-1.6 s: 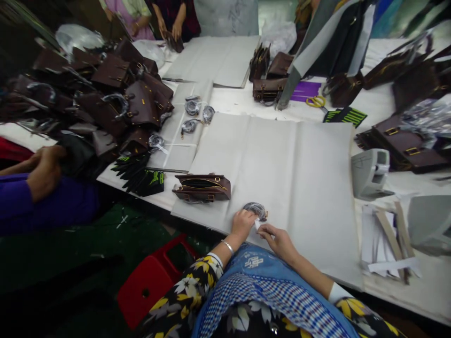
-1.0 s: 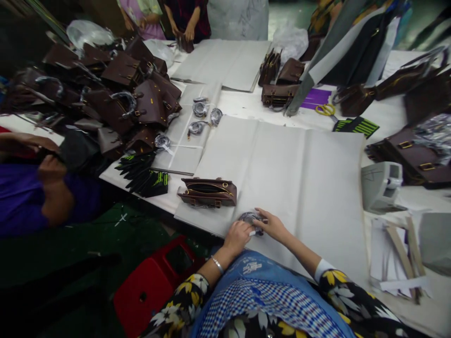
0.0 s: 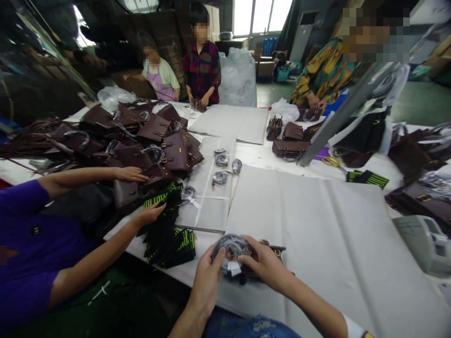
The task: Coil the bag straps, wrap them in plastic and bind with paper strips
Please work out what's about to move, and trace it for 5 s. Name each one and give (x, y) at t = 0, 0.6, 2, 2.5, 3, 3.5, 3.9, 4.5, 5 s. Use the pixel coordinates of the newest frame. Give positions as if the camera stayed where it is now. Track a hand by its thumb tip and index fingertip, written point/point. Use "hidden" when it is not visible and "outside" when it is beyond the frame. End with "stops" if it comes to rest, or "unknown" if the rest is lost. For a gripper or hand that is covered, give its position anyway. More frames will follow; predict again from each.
coiled strap in plastic wrap: (232, 253) (220, 217) (215, 211) stops
coiled strap in plastic wrap: (221, 178) (221, 178) (291, 240) (341, 301) outside outside (320, 320) outside outside
short white paper band: hidden hidden (312, 250) outside outside outside outside hidden hidden
left hand: (225, 246)/(228, 238) (222, 202)/(220, 202) (308, 252)/(308, 243) outside outside outside outside outside outside
right hand: (240, 258)/(236, 238) (245, 217)/(241, 212) (316, 265)/(306, 257) outside unknown

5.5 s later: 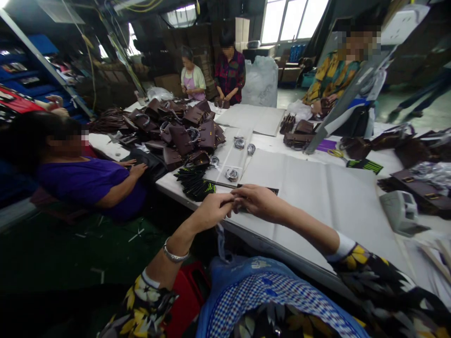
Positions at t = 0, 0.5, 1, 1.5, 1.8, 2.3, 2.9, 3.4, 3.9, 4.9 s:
coiled strap in plastic wrap: (225, 218) (248, 206) (251, 211) (282, 171) (279, 179) (255, 212) (257, 218) (272, 192) (258, 227) (258, 211)
left hand: (239, 202)/(238, 212) (237, 206)/(246, 201) (244, 209)/(252, 207) (255, 211)/(258, 200) (261, 216)/(270, 229) (242, 208)/(244, 218) (249, 218)/(255, 210) (261, 227)/(267, 236) (239, 211)/(243, 205) (247, 212)/(249, 227)
right hand: (237, 202)/(230, 200) (258, 198)/(253, 214) (260, 216)/(251, 220) (292, 163)/(285, 150) (280, 176)/(268, 168) (260, 221)/(259, 219) (264, 212)/(255, 226) (272, 203)/(260, 187) (263, 220)/(261, 235) (259, 223)/(258, 221)

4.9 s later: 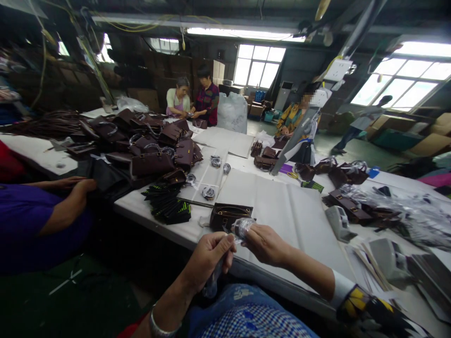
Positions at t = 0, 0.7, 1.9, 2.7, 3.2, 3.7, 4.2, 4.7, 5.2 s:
coiled strap in plastic wrap: (240, 230) (256, 210) (258, 250) (331, 240) (377, 218) (392, 231) (390, 254) (349, 261) (349, 272)
left hand: (231, 232)/(233, 249) (244, 242)/(249, 245) (250, 264)/(246, 263) (319, 228)/(322, 234) (369, 220)/(368, 231) (386, 224)/(390, 231) (387, 244)/(372, 248) (353, 252)/(346, 264) (350, 258)/(349, 267)
right hand: (242, 243)/(240, 241) (276, 208)/(250, 199) (254, 264)/(257, 261) (355, 237)/(327, 233) (402, 221)/(372, 210) (385, 242)/(378, 225) (386, 272)/(375, 251) (357, 278)/(335, 257) (367, 290)/(352, 281)

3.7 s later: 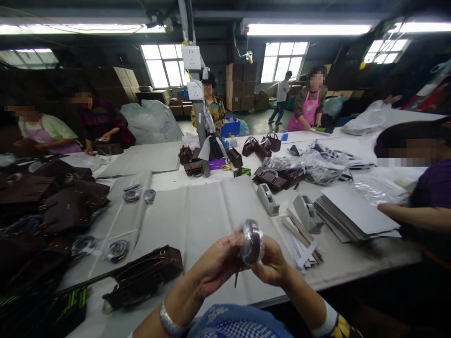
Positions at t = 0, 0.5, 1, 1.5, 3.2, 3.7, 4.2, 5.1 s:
coiled strap in plastic wrap: (251, 243) (228, 312) outside outside (246, 224) hidden hidden (215, 238)
long white paper strip: hidden hidden hidden hidden hidden hidden (275, 188) (237, 279)
left hand: (244, 237)/(253, 240) (224, 296)/(217, 306) outside outside (250, 228)/(248, 234) unknown
right hand: (247, 264)/(236, 244) outside/(204, 330) outside outside (256, 232)/(251, 230) (278, 194)/(281, 194) (280, 187)/(279, 191) (236, 273)/(225, 256)

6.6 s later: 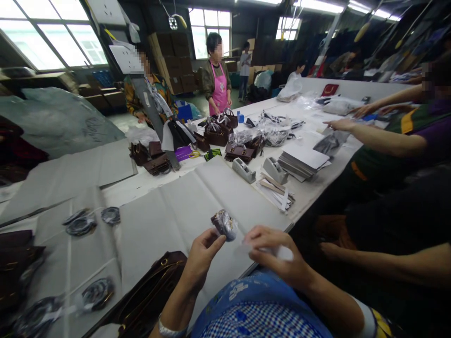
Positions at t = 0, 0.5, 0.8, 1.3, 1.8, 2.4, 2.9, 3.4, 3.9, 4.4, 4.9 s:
coiled strap in plastic wrap: (225, 224) (217, 227) (213, 227) (215, 227) (222, 230) (229, 230) (230, 230) (231, 229) (234, 224) (230, 231) (229, 231)
long white paper strip: (271, 251) (272, 286) (255, 255) (242, 232) (238, 249) (239, 250) (238, 249) (238, 248) (238, 240) (239, 246) (237, 241)
left hand: (226, 236)/(229, 227) (219, 239)/(222, 234) (213, 236)/(216, 228) (218, 239)/(220, 229) (225, 243)/(226, 236) (229, 241)/(233, 234) (233, 241)/(223, 223) (235, 240)/(221, 223) (237, 234)/(234, 227) (233, 240)/(236, 236) (233, 241)/(234, 238)
right hand: (252, 255)/(246, 254) (310, 220)/(280, 192) unknown

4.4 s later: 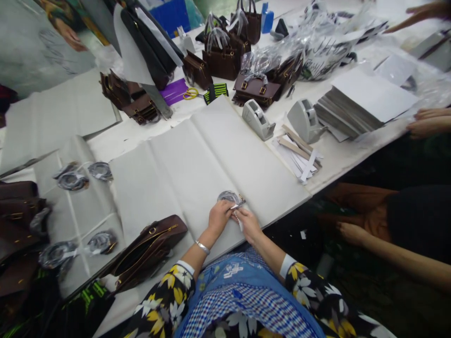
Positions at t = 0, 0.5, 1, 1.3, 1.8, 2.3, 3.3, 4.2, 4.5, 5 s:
long white paper strip: (238, 219) (236, 212) (234, 205) (232, 206) (232, 208) (233, 207) (235, 208) (235, 204) (239, 208) (237, 211)
right hand: (235, 209)/(233, 208) (238, 215)/(235, 212) (235, 206)/(233, 205) (235, 207)/(232, 207) (234, 208)/(232, 211) (235, 206)/(232, 210) (233, 206)/(230, 206) (236, 201)/(234, 202) (236, 209)/(232, 210) (243, 218)/(240, 221)

